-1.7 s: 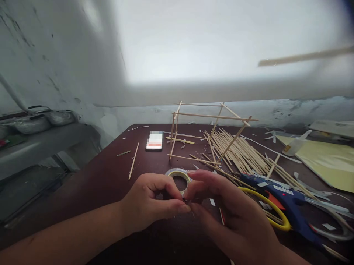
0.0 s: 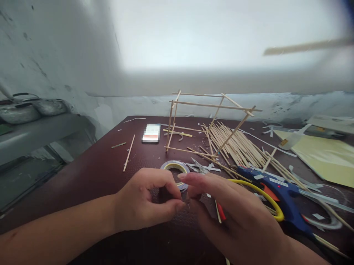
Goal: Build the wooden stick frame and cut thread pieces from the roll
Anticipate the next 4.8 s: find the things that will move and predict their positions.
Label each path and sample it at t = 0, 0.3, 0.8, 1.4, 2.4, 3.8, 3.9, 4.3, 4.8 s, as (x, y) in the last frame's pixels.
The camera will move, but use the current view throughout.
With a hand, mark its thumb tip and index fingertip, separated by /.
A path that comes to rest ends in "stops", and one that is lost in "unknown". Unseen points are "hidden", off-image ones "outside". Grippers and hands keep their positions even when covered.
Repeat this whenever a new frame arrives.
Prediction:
bunch of thin thread strands: (186, 203) (186, 198) (183, 194) (184, 193) (187, 191) (188, 192) (188, 191) (190, 192) (187, 192)
left hand: (185, 203)/(179, 207) (183, 198)/(177, 201) (179, 192)/(175, 196) (179, 191)/(175, 197) (185, 191)/(183, 195) (183, 192)/(185, 193) (183, 191)/(186, 193) (183, 194)/(186, 196) (183, 193)/(186, 196)
right hand: (200, 194)/(185, 181) (203, 194)/(186, 178) (206, 195)/(187, 178) (200, 192)/(188, 181) (203, 187)/(191, 177) (204, 190)/(196, 178) (205, 190)/(197, 180) (207, 187)/(198, 179) (201, 196)/(195, 178)

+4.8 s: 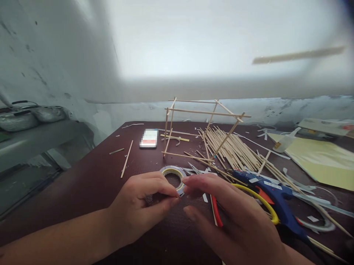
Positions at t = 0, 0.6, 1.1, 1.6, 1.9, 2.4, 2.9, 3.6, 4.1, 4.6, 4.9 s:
bunch of thin thread strands: (182, 197) (185, 200) (185, 196) (185, 200) (169, 162) (132, 63) (175, 83) (104, 107) (128, 108) (122, 126) (98, 121)
left hand: (178, 199)/(182, 201) (180, 202)/(189, 201) (184, 193)/(189, 200) (186, 202)/(185, 207) (168, 151)/(171, 161) (139, 57)/(144, 72) (171, 77)/(176, 93) (99, 92)/(106, 103) (132, 107)/(138, 117) (115, 112)/(126, 122) (83, 104)/(88, 111)
right hand: (195, 201)/(188, 183) (194, 195)/(183, 184) (194, 196)/(182, 180) (194, 191)/(183, 177) (186, 184)/(177, 166) (177, 189)/(181, 154) unknown

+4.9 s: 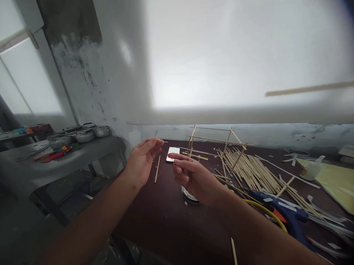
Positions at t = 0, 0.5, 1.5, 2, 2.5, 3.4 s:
bunch of thin thread strands: (160, 146) (153, 149) (142, 155) (139, 161) hidden hidden
single thin thread strand: hidden hidden (182, 174) (183, 176) (184, 190) (196, 184)
left hand: (156, 139)/(157, 141) (145, 139)/(145, 141) (134, 149)/(134, 149) (131, 157)/(132, 157) (128, 179)/(125, 172) (194, 184)/(196, 187)
right hand: (175, 161)/(169, 154) (180, 167)/(176, 162) (187, 176)/(181, 169) (189, 177)/(183, 170) (184, 189)/(177, 178) (196, 184)/(192, 171)

